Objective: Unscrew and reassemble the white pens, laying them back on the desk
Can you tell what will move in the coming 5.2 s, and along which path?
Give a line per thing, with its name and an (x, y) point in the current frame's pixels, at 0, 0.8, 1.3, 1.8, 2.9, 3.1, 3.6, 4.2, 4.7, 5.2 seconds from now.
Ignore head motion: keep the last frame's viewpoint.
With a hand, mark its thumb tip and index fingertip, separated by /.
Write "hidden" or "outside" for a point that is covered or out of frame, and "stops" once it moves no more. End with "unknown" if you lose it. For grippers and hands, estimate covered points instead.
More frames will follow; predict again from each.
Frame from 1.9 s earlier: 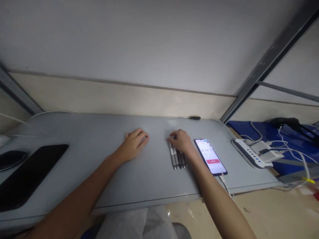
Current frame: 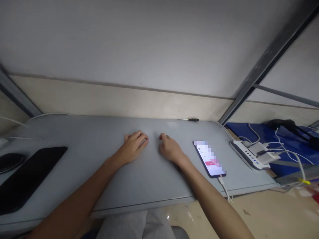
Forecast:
black pen: hidden hidden hidden (160, 134) (158, 136) (159, 136) (154, 156) (162, 157) stops
bunch of white pens: (168, 159) (157, 145) (154, 141) (152, 139) (151, 139) (151, 138) (147, 155) (148, 155) (145, 157) (145, 151)
left hand: (147, 141)/(148, 142) (162, 158)/(163, 146) (160, 153)/(161, 146) (156, 148)/(159, 141) (157, 146)/(158, 145) (156, 145)/(157, 146) (155, 152)/(154, 149) (152, 151)/(147, 156) (151, 148)/(146, 156) (148, 146)/(146, 154)
right hand: (165, 145)/(160, 140) (157, 136)/(161, 128) (151, 139)/(157, 122) (147, 144)/(146, 139) (151, 142)/(152, 139) (152, 140)/(151, 142) (150, 144)/(156, 151) (154, 144)/(159, 152) (153, 145)/(157, 151) (153, 146)/(154, 151)

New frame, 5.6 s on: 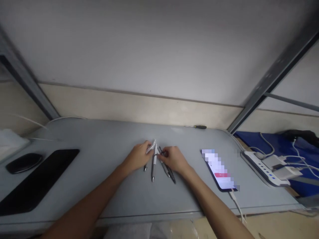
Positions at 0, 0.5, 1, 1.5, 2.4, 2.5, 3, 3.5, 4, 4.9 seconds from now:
black pen: (168, 167) (165, 168) (162, 172) (163, 173) (163, 172) (163, 172) (163, 171) (160, 169) (171, 151) (170, 145)
white pen: hidden (160, 164) (156, 168) (154, 168) (153, 167) (152, 167) (153, 168) (150, 167) (144, 165) (145, 169)
bunch of white pens: (152, 157) (148, 160) (149, 161) (148, 164) (147, 168) (147, 168) (147, 169) (143, 169) (139, 169) (137, 171)
left hand: (153, 149)/(153, 149) (148, 143)/(148, 140) (154, 149)/(156, 143) (152, 150)/(155, 146) (151, 150)/(153, 147) (151, 150)/(153, 148) (150, 151)/(153, 147) (153, 150)/(154, 146) (149, 149)/(150, 145) (151, 144)/(152, 140)
right hand: (159, 156)/(162, 159) (157, 157)/(163, 161) (154, 163)/(161, 161) (154, 165)/(160, 163) (152, 165)/(160, 162) (152, 165)/(160, 162) (153, 164)/(160, 162) (151, 160)/(155, 160) (170, 141)/(170, 143) (173, 140)/(175, 141)

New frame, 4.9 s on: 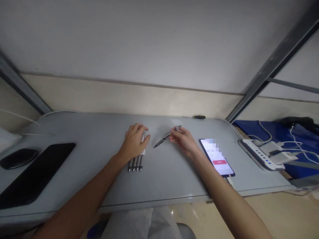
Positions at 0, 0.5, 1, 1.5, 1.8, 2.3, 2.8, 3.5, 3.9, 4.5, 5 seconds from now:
black pen: (167, 136) (163, 135) (161, 137) (161, 136) (162, 135) (161, 139) (161, 138) (162, 137) (163, 133) (163, 134) (160, 137)
left hand: (148, 136)/(149, 131) (153, 136)/(154, 137) (152, 137)/(153, 140) (150, 137)/(151, 140) (151, 137)/(153, 139) (152, 138)/(152, 143) (152, 138)/(152, 142) (153, 138)/(155, 139) (149, 136)/(155, 134) (150, 136)/(155, 135) (152, 138)/(154, 137)
right hand: (170, 131)/(173, 131) (166, 133)/(165, 137) (165, 135)/(168, 146) (164, 138)/(167, 143) (163, 139)/(163, 138) (162, 142)/(163, 137) (164, 141)/(164, 139) (167, 139)/(166, 140) (172, 136)/(169, 134) (173, 137)/(169, 135) (166, 139)/(161, 137)

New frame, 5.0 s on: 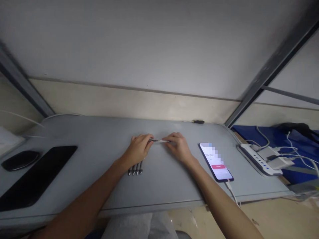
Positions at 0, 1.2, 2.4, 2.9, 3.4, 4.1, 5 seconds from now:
black pen: (160, 141) (161, 141) (160, 141) (160, 142) (160, 144) (168, 139) (182, 140)
left hand: (153, 141)/(154, 140) (154, 141)/(155, 142) (154, 142)/(156, 143) (154, 143)/(155, 145) (153, 144)/(151, 149) (155, 144)/(156, 143) (150, 139)/(151, 142)
right hand: (166, 143)/(162, 140) (163, 144)/(164, 141) (164, 141)/(165, 146) (162, 145)/(163, 146) (161, 146)/(162, 149) (169, 135)/(171, 139) (182, 128)/(182, 123)

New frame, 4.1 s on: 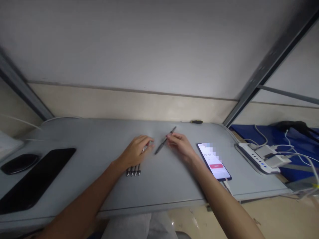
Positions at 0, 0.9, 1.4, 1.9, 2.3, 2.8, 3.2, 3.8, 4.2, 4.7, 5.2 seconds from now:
black pen: (165, 140) (179, 141) (178, 140) (178, 141) (177, 142) (174, 147) (176, 154) (181, 158) stops
left hand: (153, 145)/(154, 144) (148, 140)/(149, 143) (148, 140)/(148, 144) (148, 141)/(148, 144) (149, 142)/(148, 144) (148, 144)/(147, 143) (147, 144)/(147, 144) (148, 145)/(147, 147) (148, 146)/(147, 147) (149, 150)/(150, 147) (149, 153)/(153, 149)
right hand: (167, 136)/(168, 140) (179, 129)/(179, 124) (178, 129)/(178, 123) (177, 129)/(178, 122) (177, 129)/(177, 125) (175, 134)/(175, 127) (174, 141)/(171, 137) (179, 143)/(177, 142) (179, 143)/(177, 142) (175, 142)/(173, 140) (164, 147)/(161, 144)

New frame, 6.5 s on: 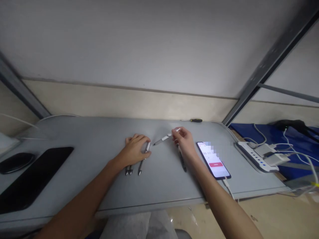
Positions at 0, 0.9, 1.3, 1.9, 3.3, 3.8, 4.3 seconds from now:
white pen: (166, 137) (166, 137) (166, 138) (164, 138) (158, 137) stops
left hand: (149, 151)/(150, 144) (141, 151)/(149, 144) (140, 151)/(150, 144) (142, 151)/(151, 143) (148, 138)/(149, 139) (148, 139)/(150, 140) (144, 139)/(146, 143)
right hand: (173, 130)/(174, 133) (171, 131)/(173, 134) (172, 131)/(174, 133) (171, 132)/(172, 134) (169, 131)/(167, 138) (165, 135)/(165, 145) (163, 140)/(161, 136)

